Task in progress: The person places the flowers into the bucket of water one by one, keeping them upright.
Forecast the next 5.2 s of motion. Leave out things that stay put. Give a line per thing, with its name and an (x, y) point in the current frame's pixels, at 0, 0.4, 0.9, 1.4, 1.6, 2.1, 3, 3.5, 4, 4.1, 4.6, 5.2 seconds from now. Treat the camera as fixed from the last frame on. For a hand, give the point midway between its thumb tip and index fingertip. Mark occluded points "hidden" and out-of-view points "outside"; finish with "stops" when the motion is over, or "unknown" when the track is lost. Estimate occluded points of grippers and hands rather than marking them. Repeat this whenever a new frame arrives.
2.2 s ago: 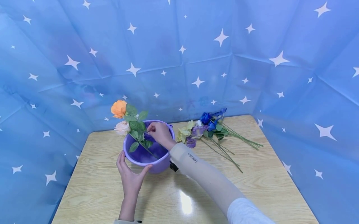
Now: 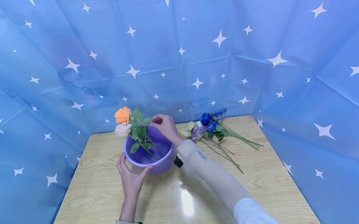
pale yellow flower: (187, 131) (187, 131) (187, 131) (187, 131) (187, 131) (187, 131) (187, 131) (186, 133) (185, 132) (185, 132) (184, 130) (182, 124)
right hand: (155, 122) (160, 118) (171, 115) (183, 119) (189, 122) (201, 131) (208, 139) (205, 135) (203, 137) (203, 137) (202, 137) (199, 132)

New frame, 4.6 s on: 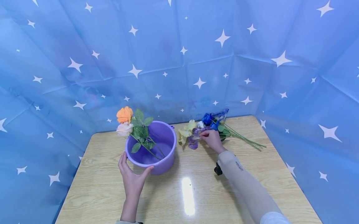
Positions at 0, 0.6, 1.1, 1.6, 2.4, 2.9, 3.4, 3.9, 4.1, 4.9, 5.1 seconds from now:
pale yellow flower: (186, 131) (184, 125) (181, 115) (173, 106) (154, 95) (138, 87) (131, 84) (125, 84) (123, 85) (130, 104) (132, 106)
right hand: (204, 137) (201, 132) (199, 124) (192, 115) (175, 103) (160, 98) (152, 98) (146, 99) (145, 100) (149, 115) (150, 118)

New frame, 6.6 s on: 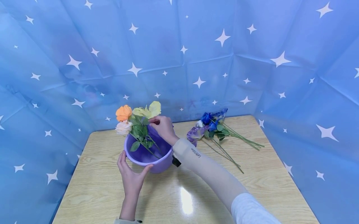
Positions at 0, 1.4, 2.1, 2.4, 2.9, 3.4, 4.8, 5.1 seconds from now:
right hand: (153, 123) (161, 127) (178, 125) (188, 125) (202, 128) (210, 135) (212, 148) (211, 146)

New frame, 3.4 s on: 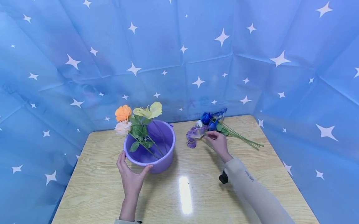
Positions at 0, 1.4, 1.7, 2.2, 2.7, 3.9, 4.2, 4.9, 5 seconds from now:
purple flower: (194, 134) (193, 136) (192, 135) (189, 128) (185, 122) (159, 100) (149, 99) (125, 98) (121, 99)
right hand: (210, 135) (212, 147) (210, 146) (207, 140) (204, 133) (182, 112) (172, 111) (152, 112) (150, 112)

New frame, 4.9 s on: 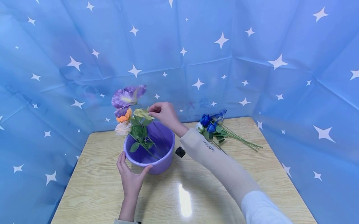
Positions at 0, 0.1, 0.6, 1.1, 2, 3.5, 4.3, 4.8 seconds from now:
purple flower: (127, 98) (124, 98) (115, 106) (112, 108) (120, 120) (117, 128) (114, 141) (114, 141)
right hand: (152, 113) (150, 113) (141, 120) (138, 122) (143, 132) (140, 138) stops

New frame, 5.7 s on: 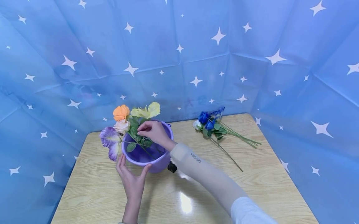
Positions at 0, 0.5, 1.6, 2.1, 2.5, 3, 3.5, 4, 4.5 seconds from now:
white rose: (197, 125) (197, 125) (197, 125) (197, 125) (198, 126) (197, 126) (196, 122) (193, 116) (191, 115)
right hand: (142, 132) (158, 123) (211, 126) (217, 136) (218, 139) (217, 140) (216, 137) (214, 131) (212, 131)

